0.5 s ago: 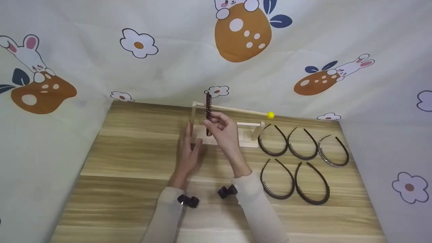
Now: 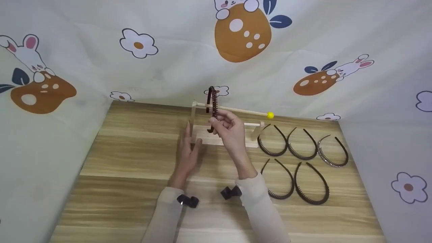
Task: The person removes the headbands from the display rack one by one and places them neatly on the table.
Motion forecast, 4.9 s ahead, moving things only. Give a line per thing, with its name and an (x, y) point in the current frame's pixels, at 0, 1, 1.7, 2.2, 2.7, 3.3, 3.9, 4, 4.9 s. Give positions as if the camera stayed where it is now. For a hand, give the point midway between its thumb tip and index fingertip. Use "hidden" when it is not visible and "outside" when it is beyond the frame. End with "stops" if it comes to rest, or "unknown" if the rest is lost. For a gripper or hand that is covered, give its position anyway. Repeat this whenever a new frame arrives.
dark brown toothed headband: (214, 107) (238, 100) (255, 101) (266, 102) (276, 105) (285, 106) (299, 111) (301, 111) (310, 130)
right hand: (208, 118) (232, 113) (249, 112) (259, 112) (269, 114) (278, 115) (289, 123) (290, 124) (308, 145)

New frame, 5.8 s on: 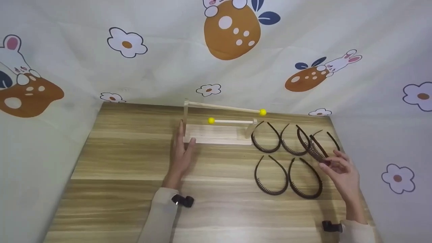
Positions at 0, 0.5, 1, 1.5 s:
dark brown toothed headband: (314, 148) (327, 159) (344, 173) (341, 180)
right hand: (320, 165) (333, 180) (346, 192) (346, 198)

